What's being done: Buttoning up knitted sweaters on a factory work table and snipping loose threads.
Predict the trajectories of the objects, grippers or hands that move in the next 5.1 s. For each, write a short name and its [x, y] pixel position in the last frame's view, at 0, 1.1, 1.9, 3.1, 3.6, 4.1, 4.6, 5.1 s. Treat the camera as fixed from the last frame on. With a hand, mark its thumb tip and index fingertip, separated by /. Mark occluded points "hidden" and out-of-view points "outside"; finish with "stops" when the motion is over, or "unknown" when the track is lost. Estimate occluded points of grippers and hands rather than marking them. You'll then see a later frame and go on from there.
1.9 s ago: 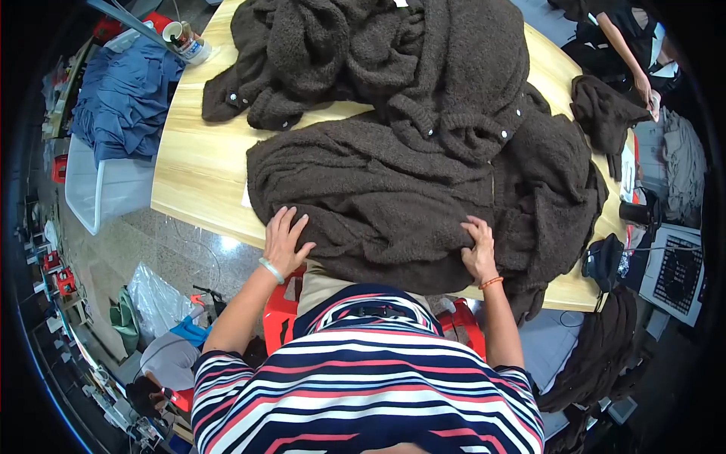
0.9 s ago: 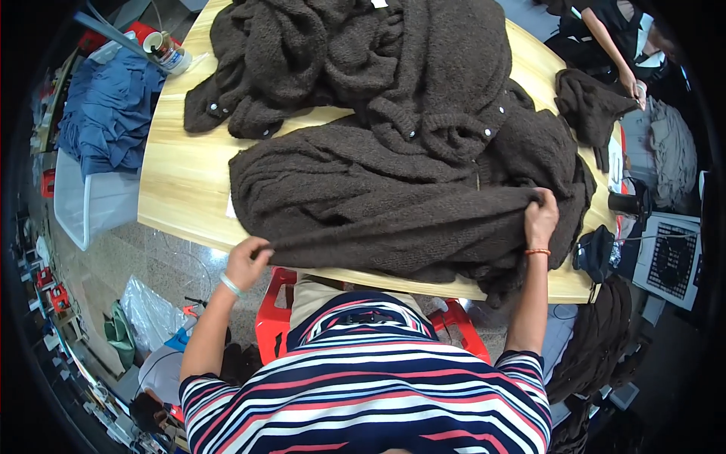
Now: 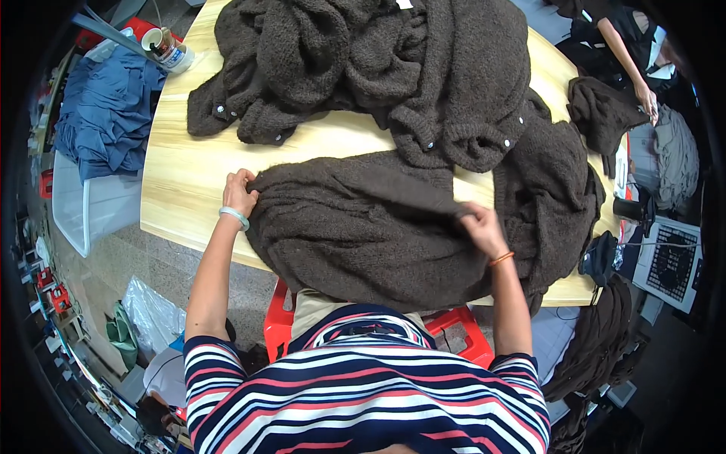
dark brown knitted cardigan: [369, 230] [375, 221] [382, 224] [381, 224] [383, 222] [380, 224] [379, 225] [378, 216]
left hand: [255, 192]/[251, 176] [243, 165]/[241, 160] [296, 248]/[288, 230] [293, 248]/[290, 238] [285, 226]/[279, 214] [351, 261]/[357, 234] [253, 283]/[250, 280] [306, 286]/[304, 287]
right hand: [462, 216]/[456, 205] [383, 150]/[383, 143] [449, 246]/[451, 231] [339, 242]/[331, 230] [396, 216]/[391, 208] [403, 220]/[398, 215] [411, 212]/[407, 208] [433, 197]/[433, 195]

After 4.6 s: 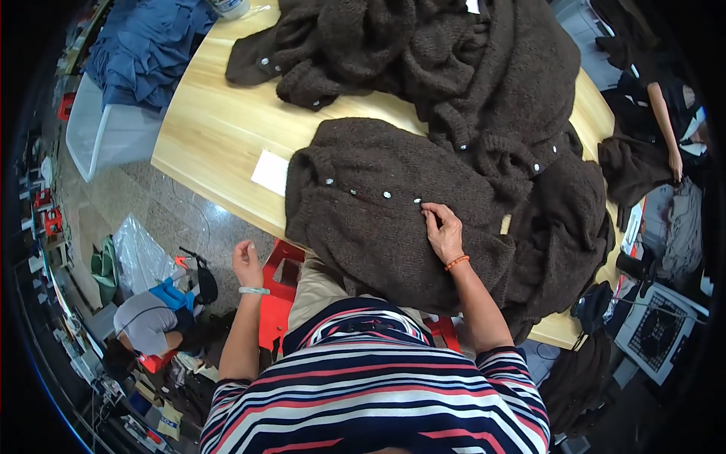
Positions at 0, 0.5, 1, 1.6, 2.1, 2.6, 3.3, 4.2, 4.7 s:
red air blow gun with hose: hidden hidden hidden hidden [264, 173] hidden hidden [347, 277] [432, 262]
left hand: [252, 245]/[249, 241] [303, 262]/[300, 262] [324, 235]/[314, 230] [326, 165]/[314, 169] [300, 191]/[304, 183] [322, 315]/[326, 300] [226, 265]/[249, 256] [389, 311]/[387, 302] [386, 239]/[381, 210]
right hand: [429, 211]/[426, 206] [453, 203]/[453, 200] [488, 195]/[489, 192] [492, 175]/[495, 160] [487, 194]/[487, 183] [304, 264]/[311, 252] [325, 345]/[322, 346] [354, 289]/[352, 257] [436, 271]/[440, 257]

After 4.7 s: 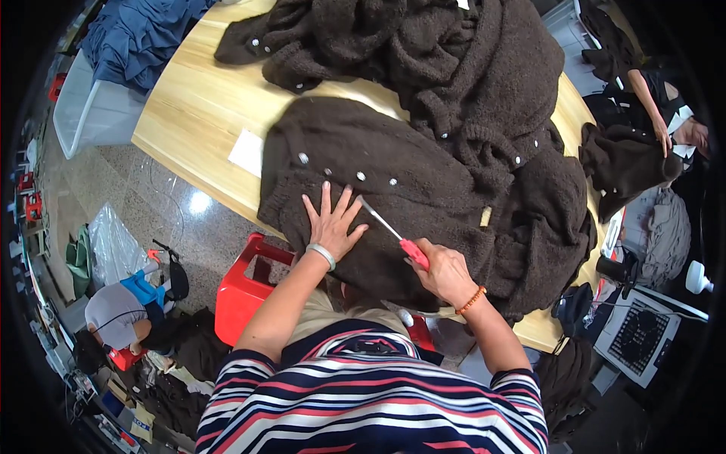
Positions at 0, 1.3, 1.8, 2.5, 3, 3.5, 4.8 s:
dark brown knitted cardigan: [374, 199] [374, 199] [374, 199] [382, 200] [375, 184] [374, 174] [379, 186]
red air blow gun with hose: [411, 250] [355, 217] [395, 259] [368, 283] [308, 235] [292, 216] [292, 216]
left hand: [362, 230]/[360, 200] [361, 229]/[363, 202] [339, 206]/[335, 176] [334, 201]/[335, 172] [343, 157]/[343, 130] [319, 152]/[326, 126] [299, 120]/[295, 124]
right hand: [414, 262]/[419, 247] [359, 227]/[374, 225] [396, 267]/[408, 260] [375, 294]/[381, 281] [313, 248]/[318, 224] [312, 205]/[318, 188] [480, 228]/[471, 232]

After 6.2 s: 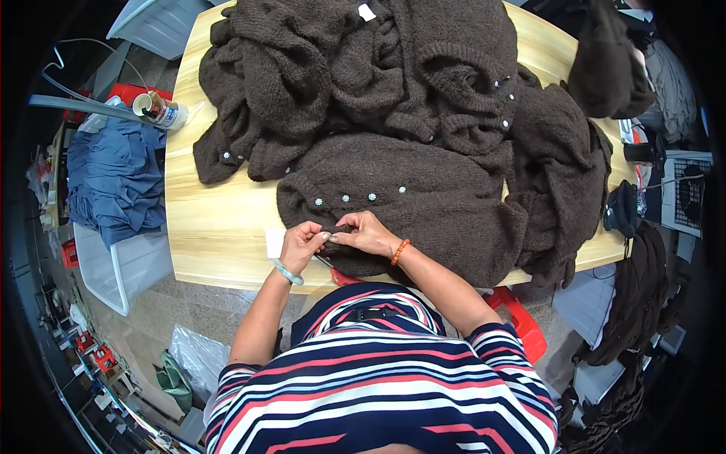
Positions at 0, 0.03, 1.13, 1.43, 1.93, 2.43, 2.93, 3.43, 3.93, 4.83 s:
dark brown knitted cardigan: [397, 210] [397, 209] [420, 203] [419, 206] [422, 207] [412, 210] stops
left hand: [327, 233]/[325, 233] [328, 233]/[325, 233] [317, 212]/[309, 217] [312, 214]/[302, 219] [320, 233]/[316, 215] [320, 227]/[322, 224] [327, 228]/[330, 224] [306, 224]/[307, 219] [342, 236]/[340, 231] [351, 222]/[352, 223]
right hand: [334, 237]/[336, 234] [334, 237]/[336, 234] [330, 227]/[331, 219] [330, 225]/[329, 218] [333, 230]/[337, 222] [337, 234]/[337, 227] [350, 231]/[342, 223] [353, 230]/[355, 223] [355, 233]/[354, 228] [360, 231]/[360, 222]

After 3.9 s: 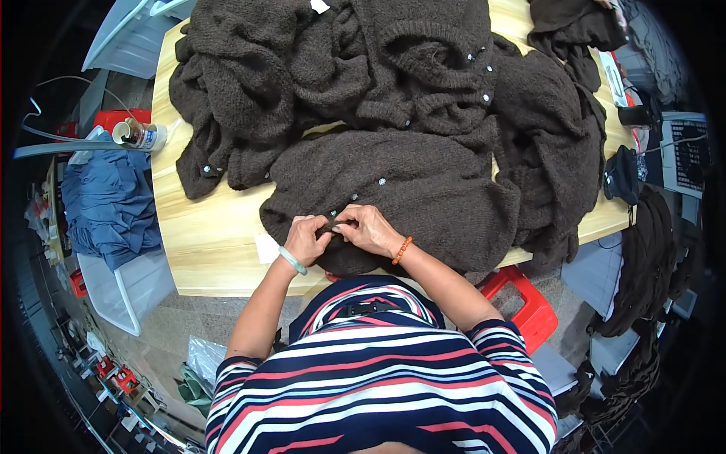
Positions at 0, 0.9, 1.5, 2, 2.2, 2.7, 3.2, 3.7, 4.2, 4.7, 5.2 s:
left hand: [329, 234]/[327, 229] [337, 218]/[339, 220] [328, 216]/[333, 217] [327, 212]/[329, 213] [328, 213]/[330, 214] [326, 216]/[330, 217] [329, 215]/[332, 215] [345, 223]/[346, 211] [344, 216]/[346, 211] [334, 221]/[334, 216] [333, 220]/[337, 217]
right hand: [340, 230]/[339, 225] [347, 227]/[345, 218] [340, 229]/[336, 214] [345, 230]/[342, 224] [344, 229]/[342, 222] [344, 224]/[341, 214] [343, 224]/[338, 212] [351, 216]/[348, 209] [351, 216]/[348, 210] [349, 221]/[344, 214] [351, 221]/[346, 217]

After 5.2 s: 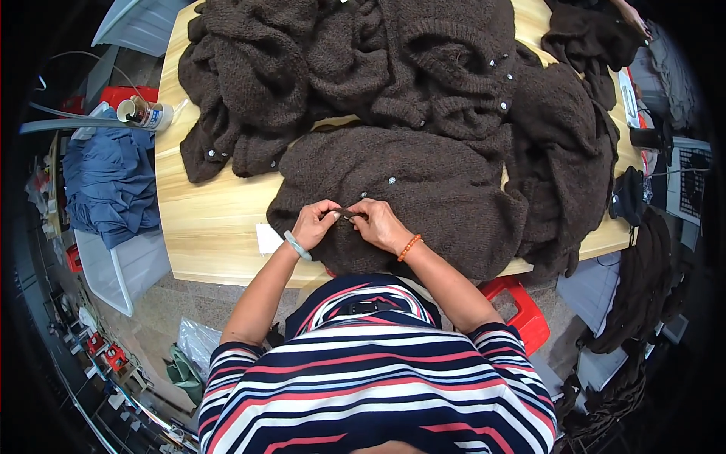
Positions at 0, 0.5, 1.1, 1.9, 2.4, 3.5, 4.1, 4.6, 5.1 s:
left hand: [337, 215]/[340, 213] [336, 218]/[339, 217] [324, 218]/[321, 202] [354, 194]/[354, 189] [344, 201]/[344, 200] [351, 209]/[352, 205] [350, 214]/[352, 212] stops
right hand: [355, 218]/[350, 213] [351, 224]/[347, 221] [366, 219]/[366, 212] [362, 221]/[359, 213] [356, 215]/[356, 207] [362, 217]/[362, 212] [363, 218]/[359, 214] [364, 218]/[360, 213] [364, 221]/[359, 219]

